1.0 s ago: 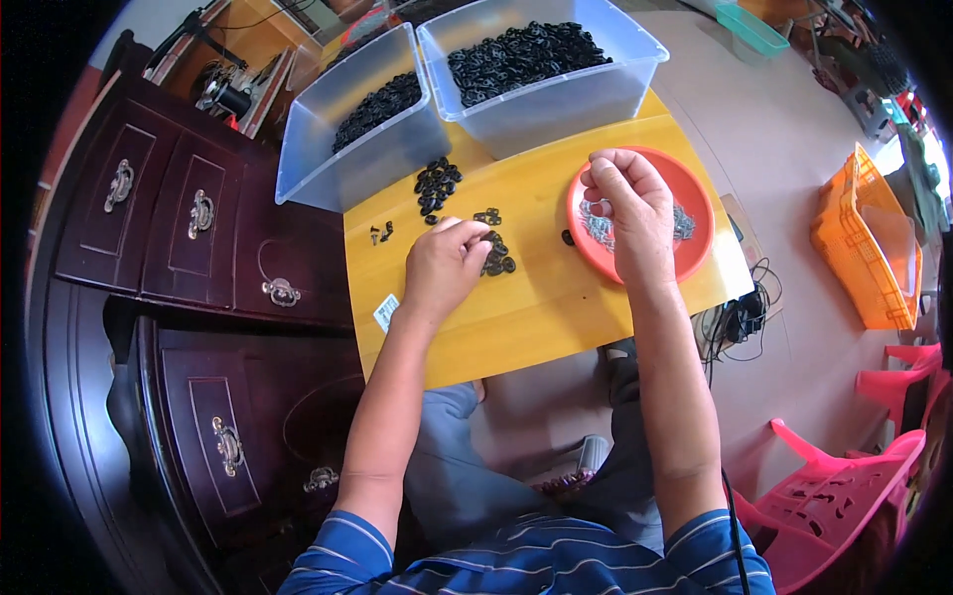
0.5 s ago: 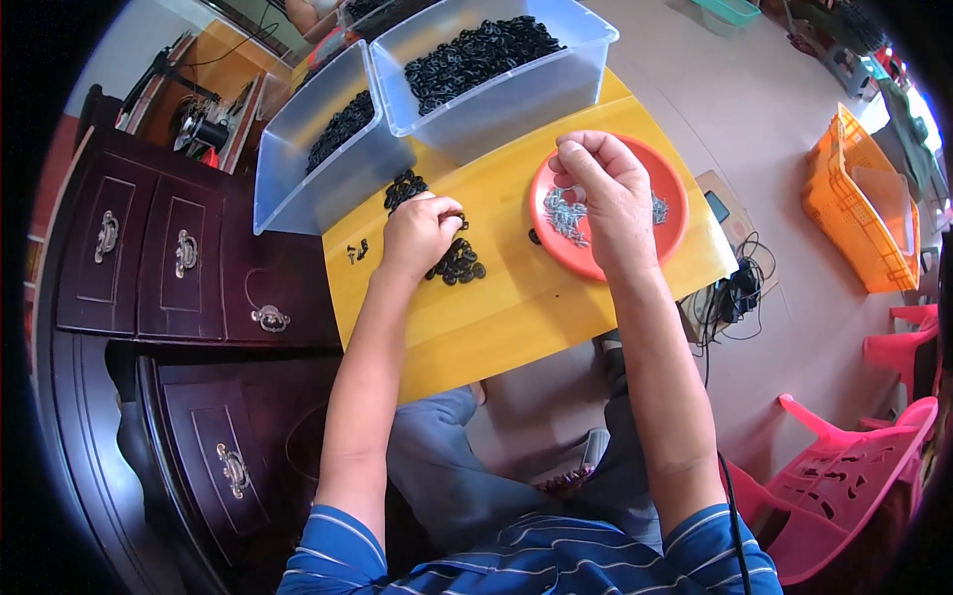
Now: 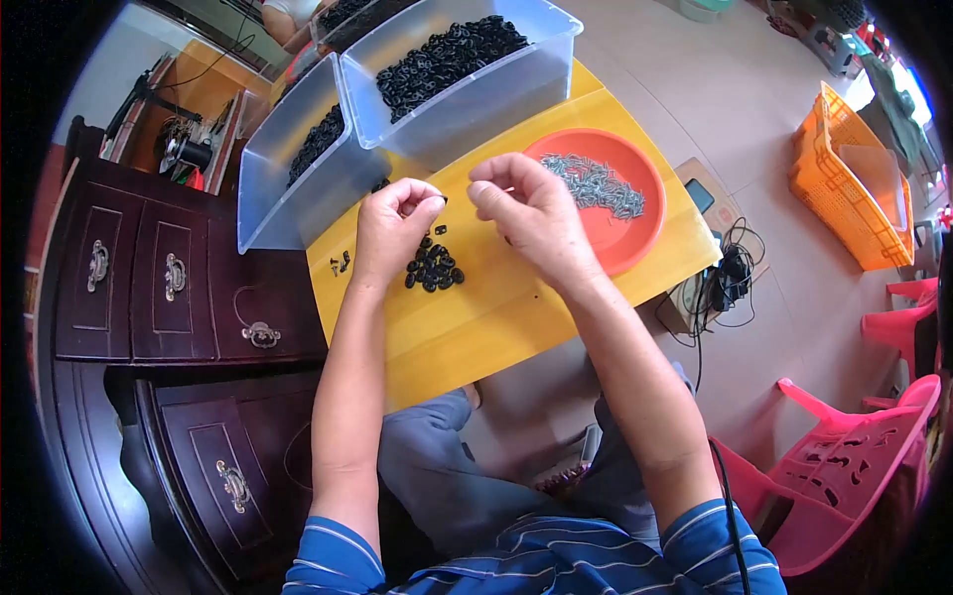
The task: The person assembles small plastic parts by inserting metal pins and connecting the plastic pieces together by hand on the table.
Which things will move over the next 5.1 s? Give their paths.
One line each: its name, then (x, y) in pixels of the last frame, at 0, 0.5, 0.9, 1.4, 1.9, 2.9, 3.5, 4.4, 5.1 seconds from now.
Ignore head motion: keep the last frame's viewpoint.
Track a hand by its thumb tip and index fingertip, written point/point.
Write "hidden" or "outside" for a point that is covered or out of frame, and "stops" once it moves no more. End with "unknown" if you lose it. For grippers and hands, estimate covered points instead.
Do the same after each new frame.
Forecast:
small black plastic piece: (444, 199) (509, 159) (549, 142) (540, 134) (531, 126) (479, 147) (482, 139) hidden hidden
thin metal pin: (468, 181) (514, 157) hidden hidden hidden hidden hidden hidden hidden
left hand: (438, 202)/(437, 204) (505, 159)/(510, 164) (541, 138)/(549, 144) (534, 177)/(539, 161) (572, 226)/(576, 209) (594, 222)/(596, 213) (463, 238)/(460, 234) (397, 289)/(399, 283) (411, 287)/(410, 285)
right hand: (477, 184)/(476, 181) (520, 163)/(519, 169) (568, 129)/(556, 146) (577, 142)/(582, 133) (537, 129)/(530, 120) (487, 157)/(488, 147) (486, 145)/(484, 134) (789, 176)/(790, 175) (768, 274)/(765, 274)

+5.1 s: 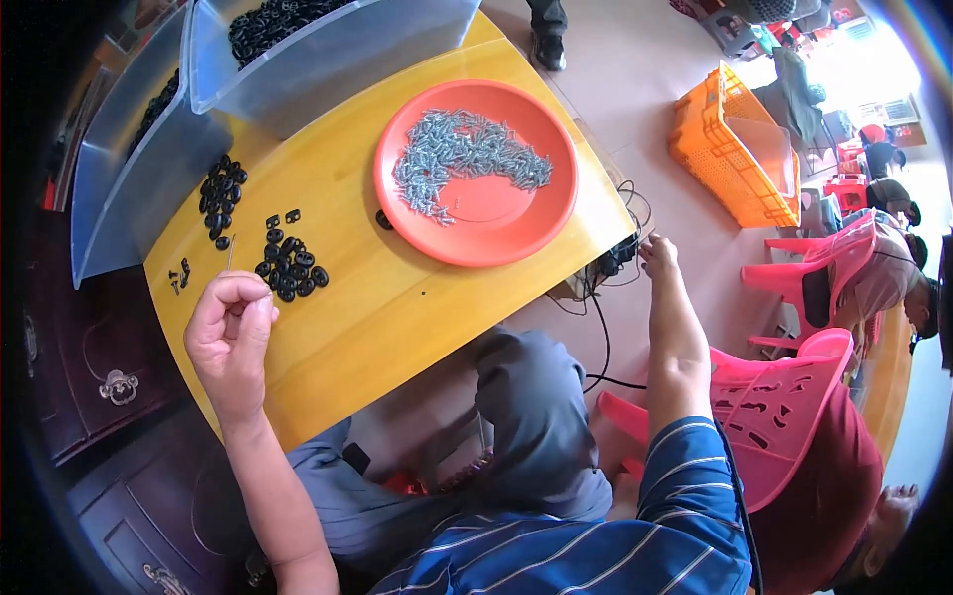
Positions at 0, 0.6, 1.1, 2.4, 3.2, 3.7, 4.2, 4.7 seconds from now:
small black plastic piece: hidden hidden hidden (228, 278) (226, 276) (226, 280) (289, 131) (345, 79)
thin metal pin: (231, 254) (223, 256) (207, 263) (207, 292) (207, 285) (212, 281) (282, 123) (341, 66)
left hand: (263, 302)/(260, 302) (264, 300)/(260, 299) (247, 299)/(244, 289) (207, 293)/(198, 284) (210, 290)/(197, 283) (213, 289)/(200, 279) (275, 296)/(265, 279) (316, 297)/(309, 283)
right hand: (649, 232)/(645, 231) (601, 226)/(598, 229) (641, 168)/(638, 168) (229, 274)/(222, 265) (229, 273)/(223, 257) (229, 279)/(226, 260) (291, 126)/(287, 111) (358, 73)/(349, 62)

